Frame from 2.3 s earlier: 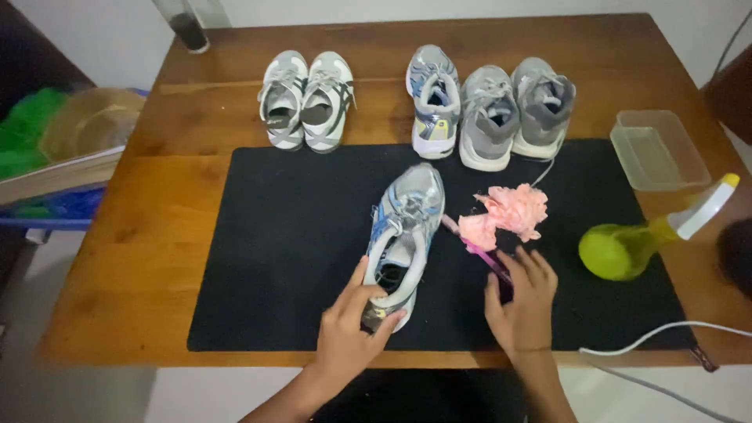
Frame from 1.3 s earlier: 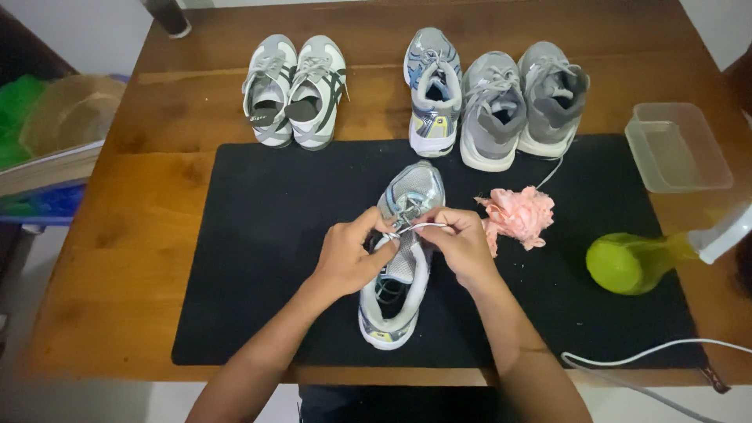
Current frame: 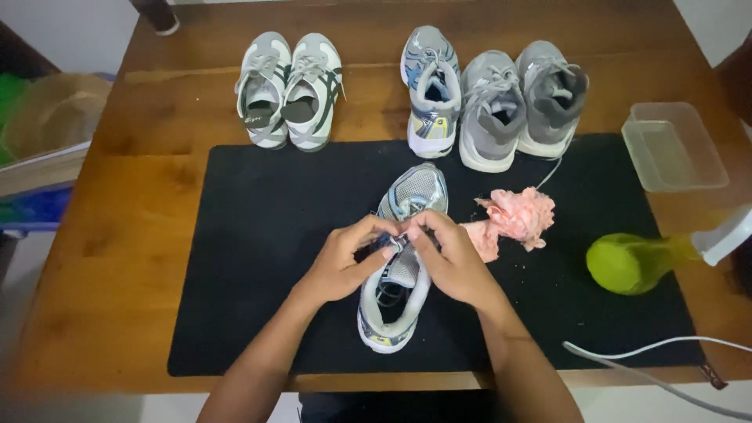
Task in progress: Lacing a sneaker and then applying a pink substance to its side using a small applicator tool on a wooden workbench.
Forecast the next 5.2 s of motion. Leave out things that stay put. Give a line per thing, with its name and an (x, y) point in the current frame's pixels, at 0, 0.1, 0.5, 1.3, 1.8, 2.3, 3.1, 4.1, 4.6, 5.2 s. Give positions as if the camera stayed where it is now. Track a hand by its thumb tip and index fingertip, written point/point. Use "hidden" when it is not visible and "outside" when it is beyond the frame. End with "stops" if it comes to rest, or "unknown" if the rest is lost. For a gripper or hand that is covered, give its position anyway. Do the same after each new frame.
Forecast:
white shoelace: (403, 235) (405, 236) (408, 225) (399, 242) (391, 231) (368, 228) (348, 223) (389, 234) (408, 239) (421, 237)
left hand: (394, 247)/(397, 232) (394, 255)/(394, 240) (394, 250)/(369, 255) (386, 275)/(394, 249) (351, 236)/(349, 237) (338, 215)/(335, 193) (283, 190)/(278, 171) (395, 279)/(400, 225) (379, 263)/(399, 239) (376, 270)/(403, 240)
right hand: (408, 231)/(404, 237) (421, 216)/(398, 234) (464, 187)/(460, 192) (468, 200)/(431, 207) (417, 226)/(432, 155) (406, 248)/(406, 236) (414, 247)/(416, 203) (414, 257)/(405, 248) (419, 250)/(438, 248) (419, 267)/(462, 255)

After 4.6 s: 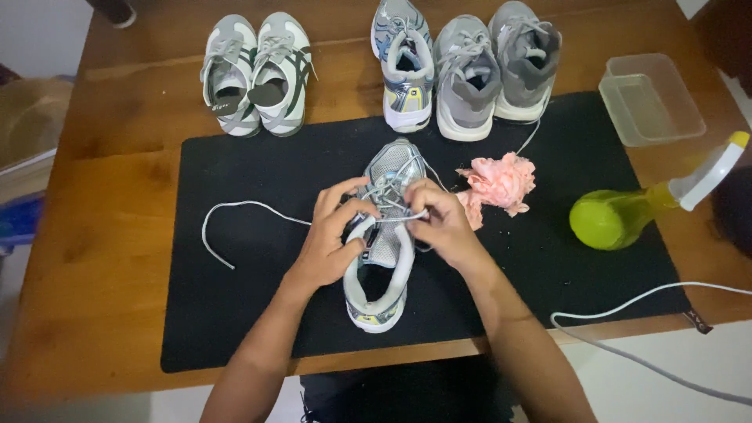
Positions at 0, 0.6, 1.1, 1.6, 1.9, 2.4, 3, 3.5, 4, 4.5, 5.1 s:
white shoelace: (388, 215) (400, 212) (407, 207) (413, 215) (430, 215) (438, 214) (410, 215) stops
yellow-green spray bottle: (635, 209) (635, 209) (635, 209) (635, 209) (635, 209) (635, 209) (674, 198) (677, 204) (680, 197) (661, 200) (661, 200)
right hand: (401, 226)/(420, 222) (401, 243)/(443, 227) (453, 197)/(447, 146) (464, 222)/(522, 220) (599, 178)/(591, 212) (594, 168)/(604, 180) (639, 188)/(697, 182) (653, 187)/(719, 202) (626, 193)/(710, 191) (552, 279)/(574, 275) (509, 393)/(547, 377)

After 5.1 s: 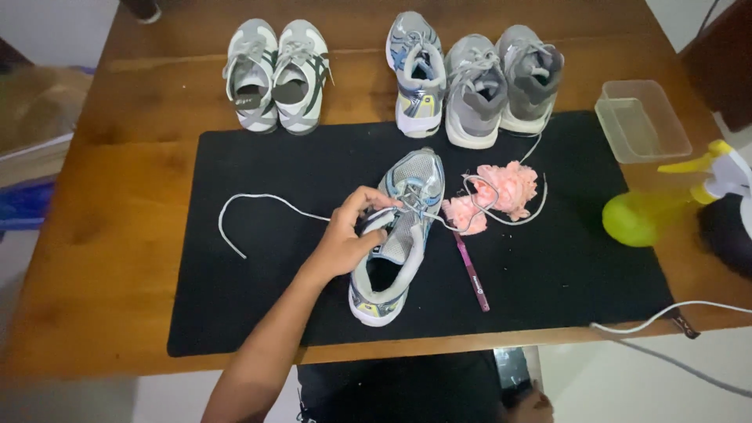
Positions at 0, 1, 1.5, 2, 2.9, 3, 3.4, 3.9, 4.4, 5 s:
white shoelace: (418, 211) (416, 207) (396, 205) (415, 197) (444, 184) (446, 187) (452, 196) (414, 211) (409, 205) (409, 206)
left hand: (382, 232)/(390, 208) (399, 207)/(407, 191) (394, 203)/(381, 181) (400, 214)/(400, 196) (401, 211)/(398, 195) (401, 210)/(400, 194) (396, 210)/(399, 198) (405, 213)/(398, 209) (370, 168)/(372, 186) (381, 188)/(357, 206)
right hand: (501, 400)/(539, 384) (477, 370)/(479, 380) (394, 219)/(396, 205) (427, 159)/(414, 154) (477, 137)/(477, 117) (485, 135)/(490, 136) (576, 121)/(587, 136) (414, 193)/(413, 188) (423, 213)/(421, 205) (475, 141)/(447, 195)

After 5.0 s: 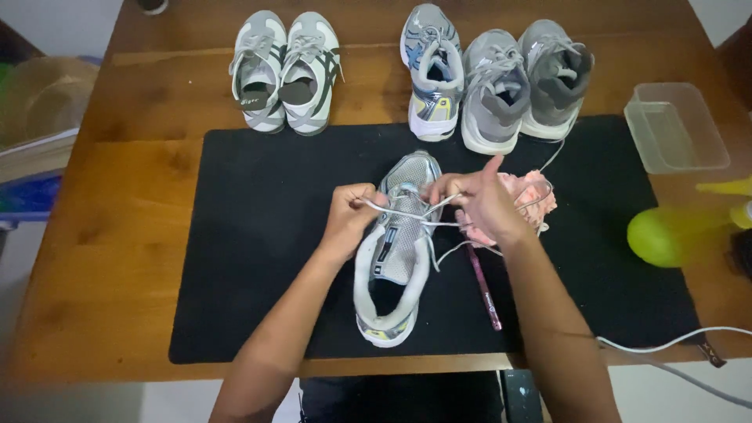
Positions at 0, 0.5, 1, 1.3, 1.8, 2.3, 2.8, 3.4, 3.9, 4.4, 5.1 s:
white shoelace: (421, 216) (421, 215) (420, 214) (420, 213) (416, 212) (413, 211) (404, 211) (392, 208) (381, 200) (409, 212) (385, 209)
left hand: (392, 198)/(366, 216) (308, 160)/(350, 200) (287, 155)/(353, 187) (286, 152)/(344, 202) (331, 157)/(332, 179) (341, 177)/(317, 170) (253, 150)/(311, 165) (298, 150)/(315, 174) (285, 158)/(292, 158) (410, 215)/(409, 210) (330, 163)/(308, 136)
right hand: (496, 154)/(462, 208) (457, 161)/(454, 188) (532, 133)/(497, 175) (528, 136)/(483, 172) (527, 139)/(512, 142) (492, 155)/(512, 129) (484, 161)/(495, 152) (421, 214)/(420, 218) (423, 221)/(427, 221) (415, 221)/(420, 220) (434, 191)/(435, 191)

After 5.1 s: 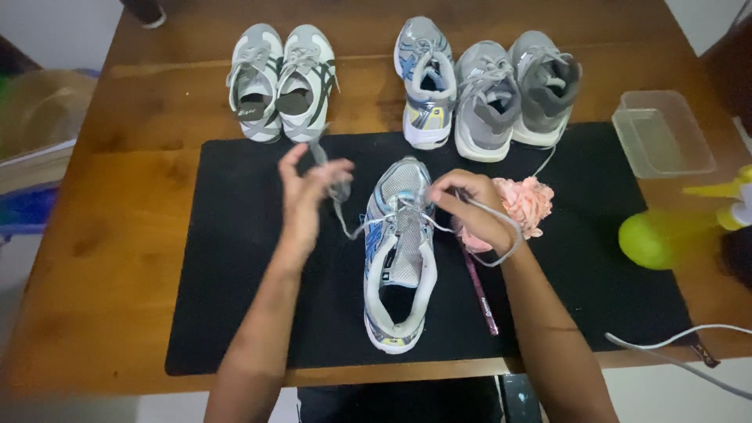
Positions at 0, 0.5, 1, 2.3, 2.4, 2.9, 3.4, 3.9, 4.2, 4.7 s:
white shoelace: (382, 216) (396, 216) (403, 218) (380, 205) (380, 205) (381, 208) (387, 211) (376, 205) stops
left hand: (327, 172)/(305, 145) (404, 226)/(407, 212) (406, 234)/(399, 220) (344, 174)/(378, 193) (351, 180)/(377, 193) (355, 182)/(386, 198) (386, 207)/(382, 203) (334, 177)/(375, 200) (334, 173)/(338, 205) (317, 165)/(335, 202)
right hand: (429, 198)/(431, 199) (424, 219)/(411, 210) (416, 216)/(409, 213) (405, 221)/(403, 206) (403, 219)/(403, 206) (411, 218)/(408, 208) (410, 216)/(410, 206) (404, 212)/(406, 209) (410, 216)/(411, 201) (413, 221)/(406, 215)

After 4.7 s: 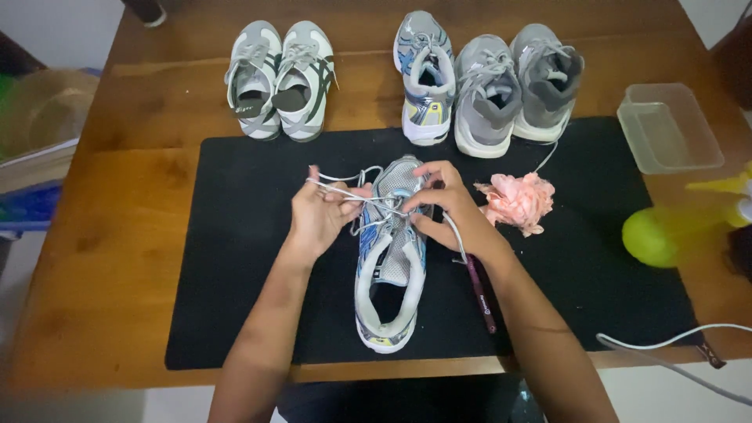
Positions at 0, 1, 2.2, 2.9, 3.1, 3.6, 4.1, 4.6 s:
white shoelace: (368, 200) (359, 199) (337, 200) (321, 187) (324, 207) (378, 207) (403, 209) (428, 192)
left hand: (313, 160)/(331, 198) (289, 163)/(332, 176) (292, 205)/(255, 169) (225, 157)/(233, 170) (234, 159)/(246, 165) (402, 234)/(395, 193) (407, 242)/(408, 213) (400, 238)/(399, 206)
right hand: (410, 217)/(402, 210) (412, 219)/(407, 210) (417, 217)/(408, 208) (406, 218)/(407, 215) (405, 213)/(399, 200) (409, 216)/(396, 204) (414, 220)/(423, 210) (523, 140)/(500, 163)

